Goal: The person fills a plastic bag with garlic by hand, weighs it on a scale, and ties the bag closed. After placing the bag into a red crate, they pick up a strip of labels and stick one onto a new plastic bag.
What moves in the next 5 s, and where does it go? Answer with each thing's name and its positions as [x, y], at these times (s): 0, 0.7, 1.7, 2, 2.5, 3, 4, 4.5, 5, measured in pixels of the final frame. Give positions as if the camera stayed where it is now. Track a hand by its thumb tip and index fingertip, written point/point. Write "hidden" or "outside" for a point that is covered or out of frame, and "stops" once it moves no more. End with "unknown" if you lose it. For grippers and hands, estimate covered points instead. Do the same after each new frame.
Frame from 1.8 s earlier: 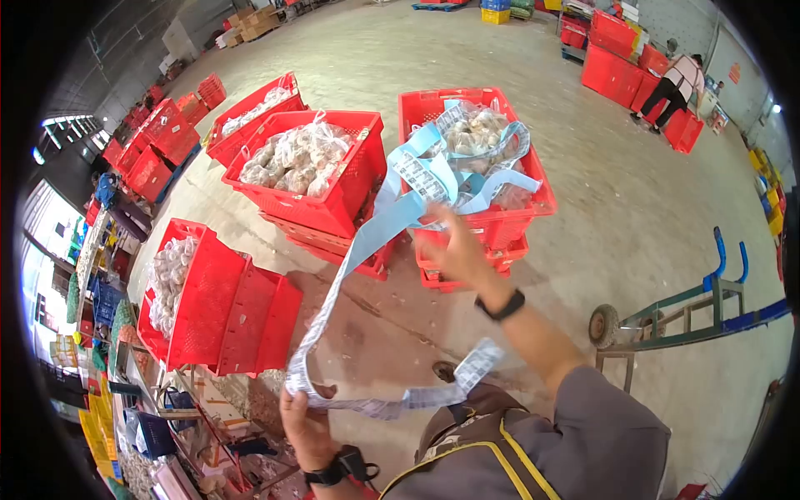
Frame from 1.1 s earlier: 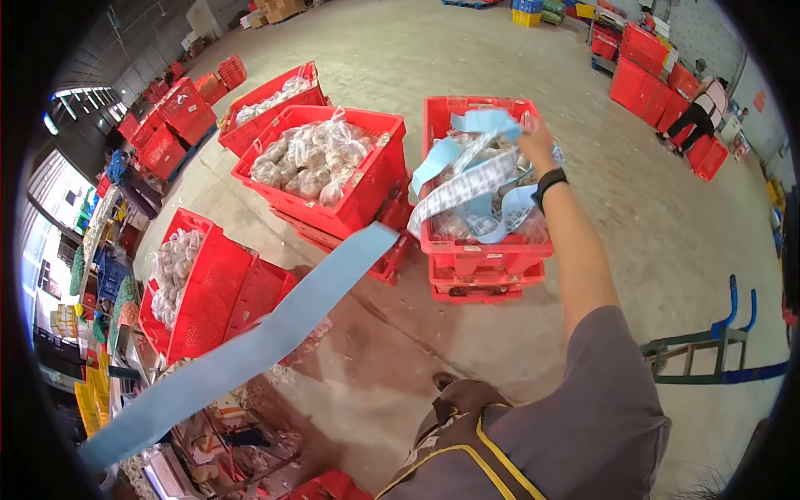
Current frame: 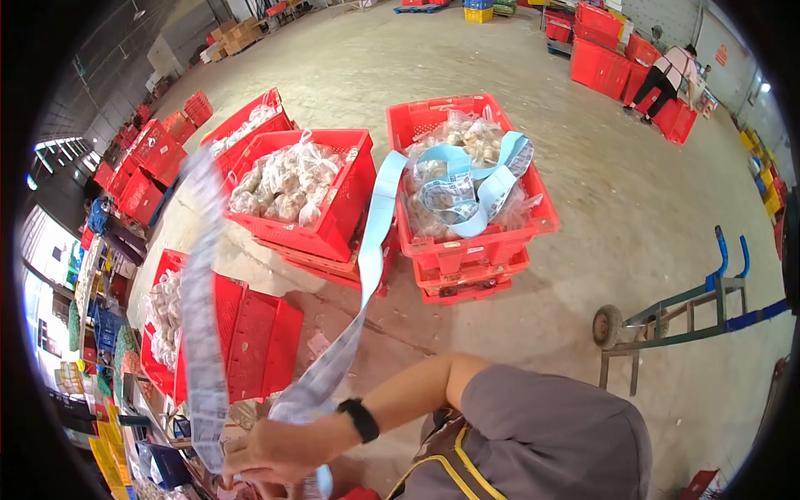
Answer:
blue-backed label strip: [328, 362] outside hidden hidden hidden hidden hidden hidden hidden
blue-backed label strip: [202, 312] outside hidden hidden hidden hidden hidden hidden hidden
right hand: [260, 479]/[230, 472] outside unknown

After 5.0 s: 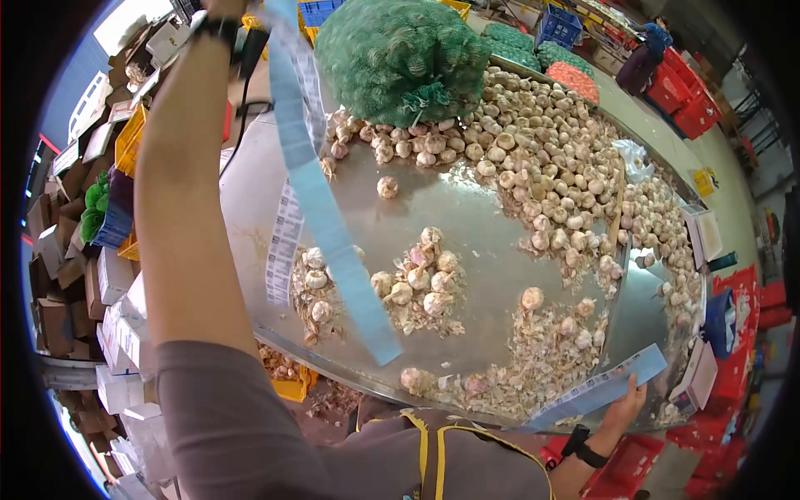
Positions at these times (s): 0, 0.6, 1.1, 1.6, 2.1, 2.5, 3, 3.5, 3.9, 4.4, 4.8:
blue-backed label strip: [300, 150] [252, 217] [259, 228] [443, 279] stops
blue-backed label strip: [598, 390] [555, 351] [541, 375] [542, 386] [541, 384] [560, 383] [560, 371] [596, 379] [580, 228] [633, 270] [631, 279]
left hand: outside [223, 224]/[218, 214] [336, 247]/[330, 235] [285, 236]/[276, 224] [293, 252]/[287, 240] [280, 246]/[272, 239] [520, 410]/[532, 389] [672, 364]/[665, 362] [636, 136]/[635, 141] [638, 302]/[632, 292] [637, 369]/[629, 369]
right hand: [634, 373]/[633, 365] [615, 344]/[615, 339] [611, 367]/[612, 359] [610, 371]/[611, 364] [607, 373]/[608, 366] [609, 385]/[612, 379] [582, 375]/[581, 368] [634, 446]/[622, 427] [659, 405]/[652, 395] [650, 363]/[647, 358] [663, 387]/[657, 378]

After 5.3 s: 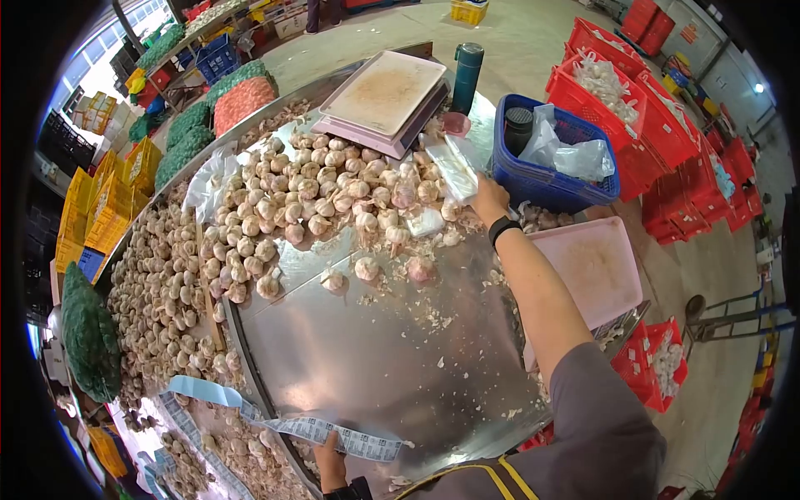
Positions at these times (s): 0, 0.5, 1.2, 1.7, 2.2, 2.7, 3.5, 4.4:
folded bundle of white plastic bags: [469, 169] [422, 277] [442, 290] stops
translucent plastic bag: [582, 160] [582, 160] [594, 159] [590, 146] [505, 305] [474, 418] [416, 390] [353, 440]
translucent plastic bag: [540, 135] [540, 135] [540, 135] [540, 135] [540, 135] [540, 135] [558, 130] [430, 418]
left hand: [334, 433]/[331, 425] [336, 447]/[334, 453] [392, 444]/[383, 434] [390, 426]/[383, 418] [421, 425]/[415, 405] [480, 442]/[485, 422] [376, 417]/[372, 408] [389, 422]/[392, 410]
right hand: [477, 195]/[478, 175] [463, 306]/[462, 281] [574, 170]/[565, 140] [595, 134]/[593, 129] [544, 265]/[525, 267] [485, 431]/[491, 387] [580, 111]/[579, 110] [465, 413]/[460, 407]

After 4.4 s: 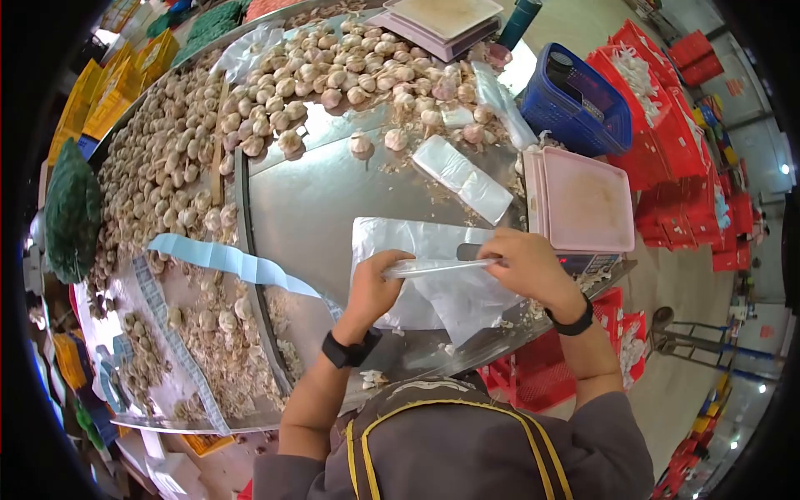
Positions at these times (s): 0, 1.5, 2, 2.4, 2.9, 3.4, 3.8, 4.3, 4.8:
translucent plastic bag: [406, 244] [406, 244] [406, 244] [406, 244] [406, 244] [406, 244] [461, 294] [367, 217] [419, 288]
translucent plastic bag: [444, 278] [407, 275] [405, 270] [388, 263] [394, 270] [462, 264] [425, 274] [363, 196] [413, 292]
left hand: [402, 273]/[408, 259] [377, 262]/[382, 255] [378, 274]/[374, 245] [368, 285]/[344, 259] [371, 294]/[363, 289] [465, 309]/[468, 302] [403, 295]/[397, 280] [311, 206]/[309, 186] [394, 354]/[399, 345]
right hand: [491, 262]/[487, 254] [425, 267]/[422, 246] [416, 294]/[413, 275] [386, 240]/[384, 208] [403, 245]/[401, 227] [480, 266]/[470, 256] [459, 252]/[472, 212] [415, 184]/[413, 157] [470, 326]/[463, 319]

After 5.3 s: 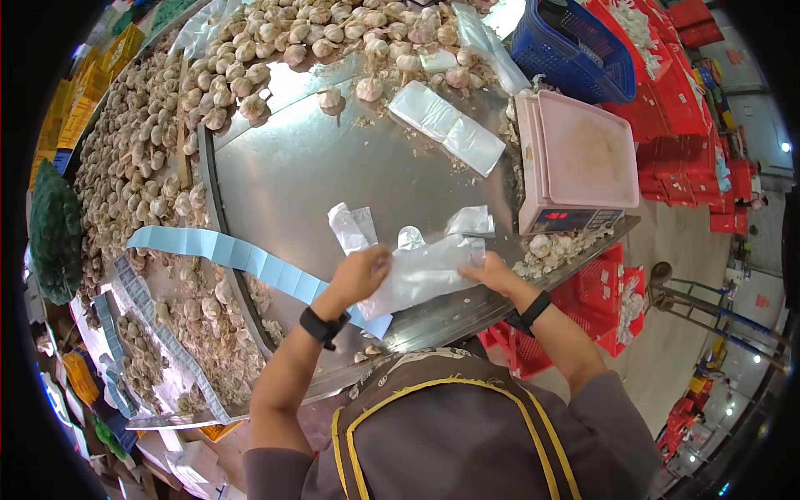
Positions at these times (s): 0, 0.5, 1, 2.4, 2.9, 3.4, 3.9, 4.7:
folded bundle of white plastic bags: [446, 127] [446, 127] [437, 121] [383, 241] [398, 235] [350, 234] [371, 230] [430, 215]
translucent plastic bag: [412, 265] [418, 268] [432, 299] [432, 299] [432, 299] [432, 299] [430, 295] [435, 301]
translucent plastic bag: [415, 270] [417, 271] [429, 302] stops
left hand: [387, 268]/[387, 259] [388, 290]/[391, 286] [409, 292]/[407, 279] [358, 257]/[380, 253] [401, 284]/[382, 227] [335, 232]/[335, 247] [336, 211]/[341, 229] [411, 274]/[433, 253]
right hand: [460, 270]/[460, 266] [480, 293]/[462, 274] [461, 126]/[459, 124] [419, 223]/[400, 223] [395, 256]/[399, 218] [479, 322]/[477, 269] [481, 334]/[478, 325] [482, 329]/[471, 323]

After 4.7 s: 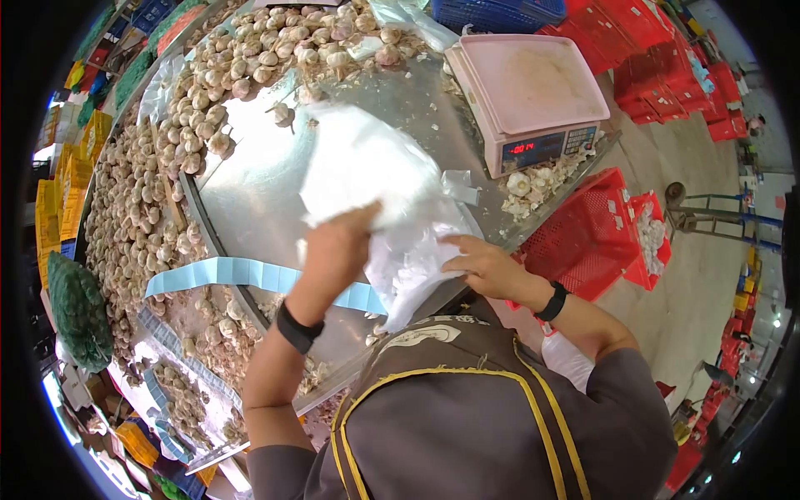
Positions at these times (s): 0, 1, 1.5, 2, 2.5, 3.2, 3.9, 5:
folded bundle of white plastic bags: [369, 175] [401, 257] [354, 179] [367, 220] [379, 220] [378, 209] stops
translucent plastic bag: [419, 262] [407, 268] [360, 189] [371, 227] [382, 224] [381, 212] [373, 213] [373, 213]
left hand: [362, 232]/[377, 207] [370, 277]/[364, 263] [329, 250]/[337, 227] [340, 297]/[349, 278] [331, 216]/[325, 200] [385, 249]/[378, 217] [387, 298]/[379, 279] [281, 346]/[298, 323]
right hand: [463, 274]/[448, 270] [421, 234]/[398, 221] [423, 239]/[411, 224] [433, 262]/[417, 253] [408, 179]/[411, 180] [410, 180]/[417, 168] [371, 262]/[359, 246] [325, 341]/[316, 333]

